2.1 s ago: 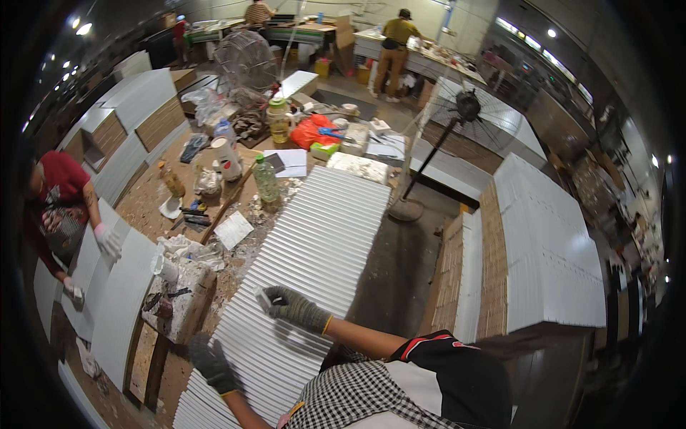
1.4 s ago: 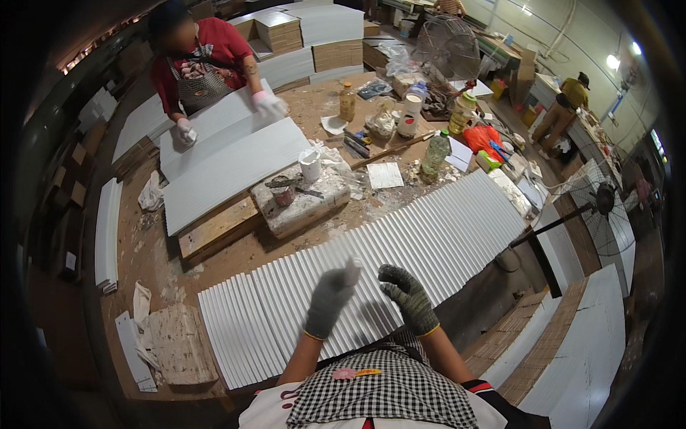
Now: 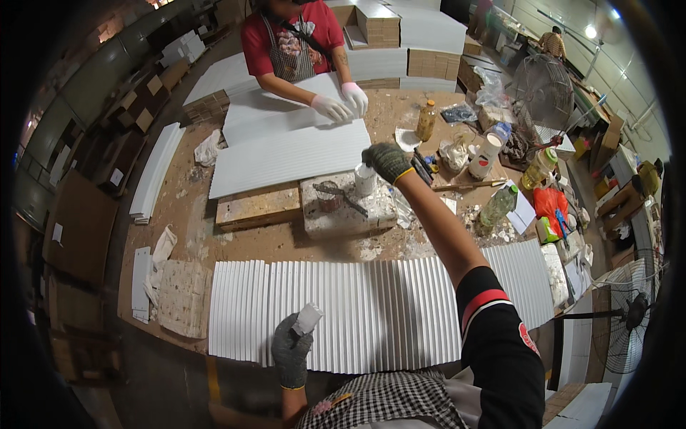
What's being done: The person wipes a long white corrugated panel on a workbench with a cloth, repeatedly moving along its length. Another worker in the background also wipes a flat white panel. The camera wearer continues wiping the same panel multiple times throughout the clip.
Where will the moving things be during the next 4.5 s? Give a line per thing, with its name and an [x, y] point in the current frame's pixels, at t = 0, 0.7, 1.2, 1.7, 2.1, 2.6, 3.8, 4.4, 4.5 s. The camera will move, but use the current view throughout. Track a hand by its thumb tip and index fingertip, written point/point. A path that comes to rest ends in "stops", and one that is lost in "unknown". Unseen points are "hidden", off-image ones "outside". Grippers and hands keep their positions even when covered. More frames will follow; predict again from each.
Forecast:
small wide scraper with white-coated blade: [307, 320] [326, 270] [334, 225] [331, 224] [333, 224] [340, 223] [330, 237] [331, 251] [333, 256]
narrow putty knife: [366, 168] [393, 182] [361, 210] [367, 223] [369, 211] [364, 206] [369, 169] stops
left hand: [310, 337]/[294, 317] [330, 286]/[315, 266] [336, 236]/[322, 221] [332, 239]/[320, 223] [338, 234]/[323, 217] [342, 236]/[329, 221] [334, 249]/[320, 233] [331, 266]/[317, 250] [335, 272]/[321, 256]
right hand: [368, 162]/[370, 163] [408, 179]/[409, 180] [380, 218]/[378, 210] [393, 222]/[390, 216] [387, 216]/[385, 215] [386, 217]/[384, 215] [383, 170]/[384, 168] [387, 187]/[388, 181] [388, 207]/[385, 199]

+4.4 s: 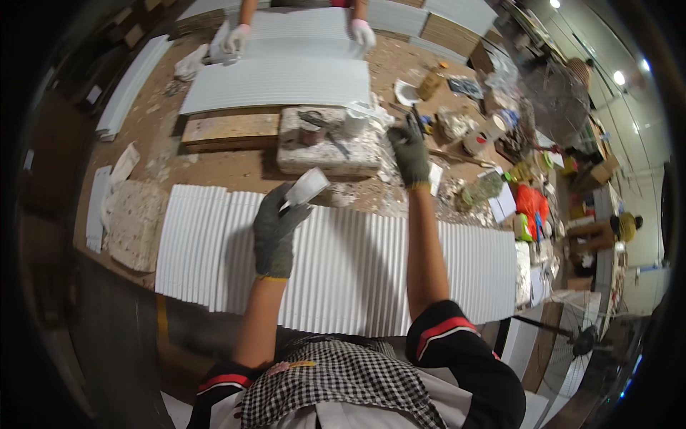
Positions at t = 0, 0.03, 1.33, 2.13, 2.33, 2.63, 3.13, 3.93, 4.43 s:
small wide scraper with white-coated blade: [304, 189] [306, 195] hidden [436, 189] [404, 262] [375, 341] [439, 345] [456, 326] [459, 329]
left hand: [301, 207]/[289, 185] [304, 214]/[291, 192] [305, 233]/[296, 213] [304, 228]/[297, 212] [303, 225]/[297, 208] [302, 223]/[296, 206] [297, 241]/[290, 213] [329, 317]/[337, 294] [325, 318]/[335, 293]
right hand: [379, 132]/[381, 127] [376, 154]/[374, 146] [420, 175]/[423, 173] [428, 199]/[430, 198] [392, 272]/[396, 260] [381, 343]/[370, 329] [442, 355]/[437, 340] [459, 335]/[466, 319] [458, 338]/[467, 322]

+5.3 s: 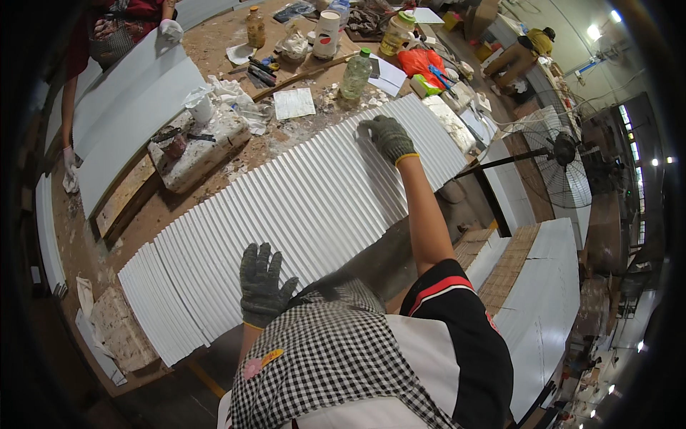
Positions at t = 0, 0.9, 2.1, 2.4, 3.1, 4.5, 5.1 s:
small wide scraper with white-coated blade: [366, 130] [369, 150] [346, 244] [323, 219] [359, 255] [317, 168] [352, 241]
left hand: [295, 281]/[275, 256] [295, 281]/[278, 256] [266, 282]/[248, 265] [192, 299]/[173, 295] [194, 290]/[174, 285] [192, 290]/[174, 284] unknown
right hand: [376, 135]/[363, 127] [374, 155]/[367, 145] [359, 248]/[344, 236] [334, 218]/[320, 213] [370, 251]/[355, 245] [331, 176]/[320, 166] [368, 252]/[356, 238]

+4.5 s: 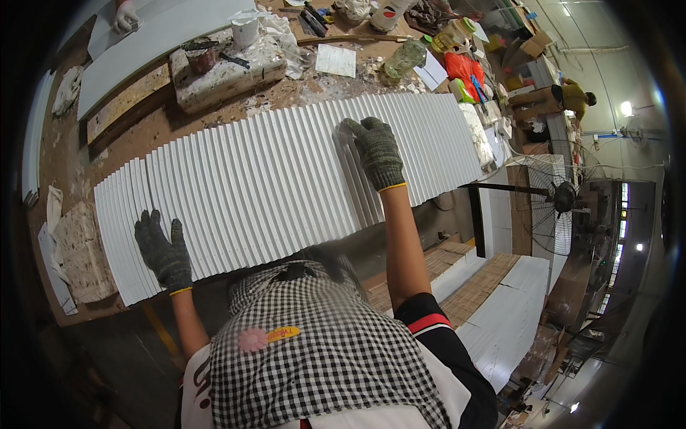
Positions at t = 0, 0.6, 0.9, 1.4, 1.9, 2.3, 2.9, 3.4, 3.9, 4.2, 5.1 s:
small wide scraper with white-coated blade: [347, 130] [363, 214] [362, 240] [351, 245] [324, 189] [326, 202] [317, 169] [294, 124] [336, 228] [307, 179] [306, 188]
right hand: [358, 142]/[351, 129] [375, 229]/[369, 211] [375, 244]/[366, 228] [361, 247]/[348, 238] [337, 196]/[324, 187] [339, 203]/[323, 195] [325, 169]/[315, 165] [305, 127]/[292, 122] [351, 228]/[330, 219] [322, 183]/[304, 176] [319, 190]/[301, 181]

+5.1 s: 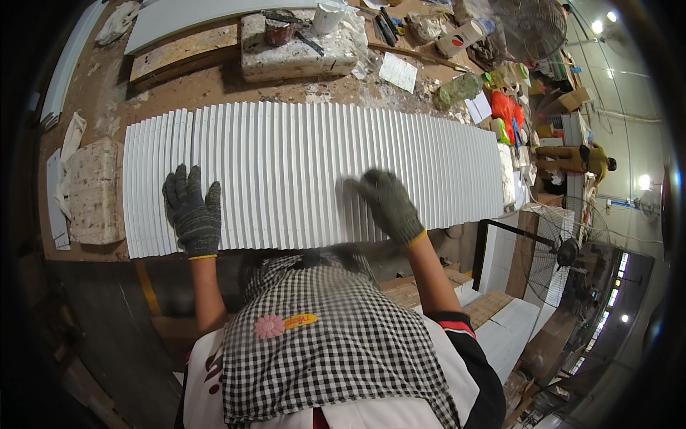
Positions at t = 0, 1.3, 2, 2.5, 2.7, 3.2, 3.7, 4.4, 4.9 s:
small wide scraper with white-coated blade: [353, 187] [348, 219] [348, 236] [330, 107] [340, 191] [323, 119] [328, 145] [321, 162] [322, 218]
right hand: [364, 191]/[350, 179] [363, 225]/[349, 211] [357, 235]/[345, 227] [341, 114]/[330, 105] [355, 197]/[339, 185] [341, 130]/[325, 122] [343, 150]/[325, 141] [341, 165]/[319, 154] [341, 216]/[319, 206]

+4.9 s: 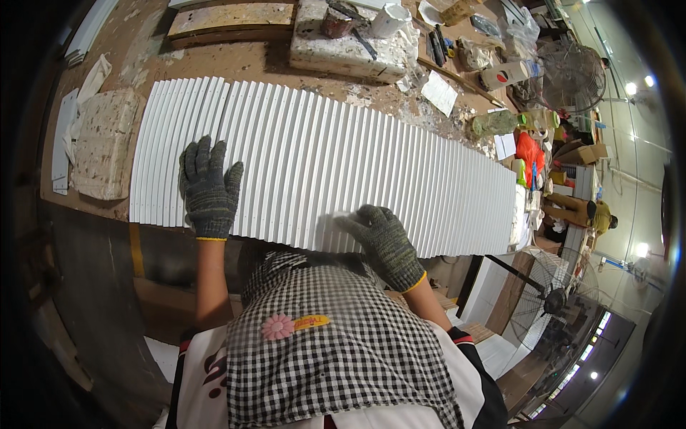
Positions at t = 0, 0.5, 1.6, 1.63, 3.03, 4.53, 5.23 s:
small wide scraper with white-coated blade: [341, 223] [348, 144] [340, 238] [343, 249] [329, 269] [333, 81] [344, 117]
left hand: [235, 164]/[219, 145] [236, 164]/[220, 143] [245, 166]/[223, 140] [245, 166]/[223, 140] [241, 161]/[226, 137] [246, 170]/[231, 145] [155, 213]/[130, 199]
right hand: [359, 225]/[341, 211] [364, 154]/[350, 139] [358, 253]/[346, 234] [359, 259]/[345, 240] [333, 284]/[336, 268] [340, 86]/[334, 76] [345, 123]/[341, 115]

